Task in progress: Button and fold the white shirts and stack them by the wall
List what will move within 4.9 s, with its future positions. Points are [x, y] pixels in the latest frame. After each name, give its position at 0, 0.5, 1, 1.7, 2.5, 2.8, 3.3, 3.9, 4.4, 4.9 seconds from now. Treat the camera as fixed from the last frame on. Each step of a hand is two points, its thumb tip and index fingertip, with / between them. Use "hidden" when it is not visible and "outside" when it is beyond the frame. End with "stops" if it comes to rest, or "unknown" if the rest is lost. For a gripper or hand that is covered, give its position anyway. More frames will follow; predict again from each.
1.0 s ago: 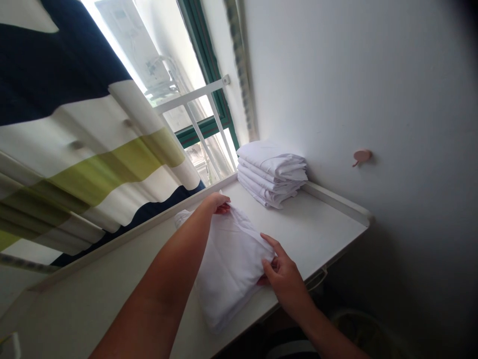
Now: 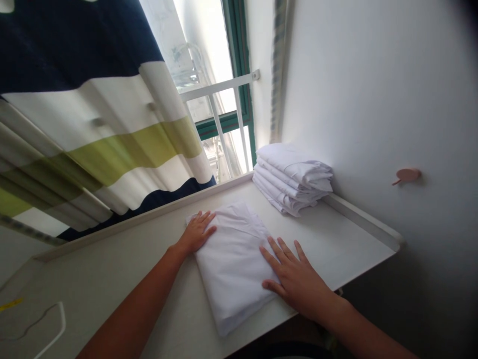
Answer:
white shirt: [233, 261] [242, 263] [240, 264] [217, 292] [208, 296] [206, 300] [204, 310] [206, 300] [212, 289] [210, 332]
left hand: [216, 226]/[215, 214] [217, 230]/[219, 218] [231, 267]/[237, 248] [191, 354]/[202, 307] outside/[168, 353] outside outside/[173, 351] [192, 277]/[197, 255] [183, 251]/[192, 236] outside/[189, 342]
right hand: [263, 279]/[260, 247] [233, 227]/[227, 216] [245, 235]/[236, 221] [235, 281]/[227, 258] unknown

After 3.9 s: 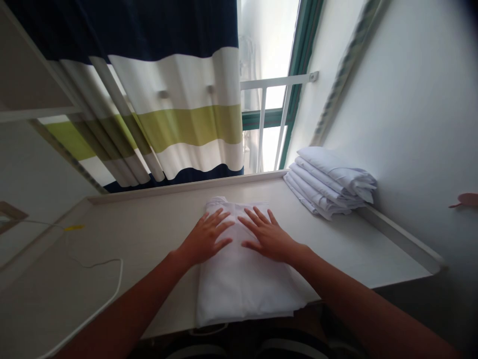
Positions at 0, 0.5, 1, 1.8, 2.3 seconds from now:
white shirt: [240, 261] [240, 257] [245, 284] [247, 294] [243, 247]
left hand: [230, 240]/[234, 224] [218, 219]/[226, 209] [194, 306]/[229, 286] [209, 301]/[224, 284] unknown
right hand: [243, 245]/[239, 219] [249, 224]/[245, 208] [312, 314]/[267, 281] [290, 310]/[267, 293] [277, 248]/[269, 257]

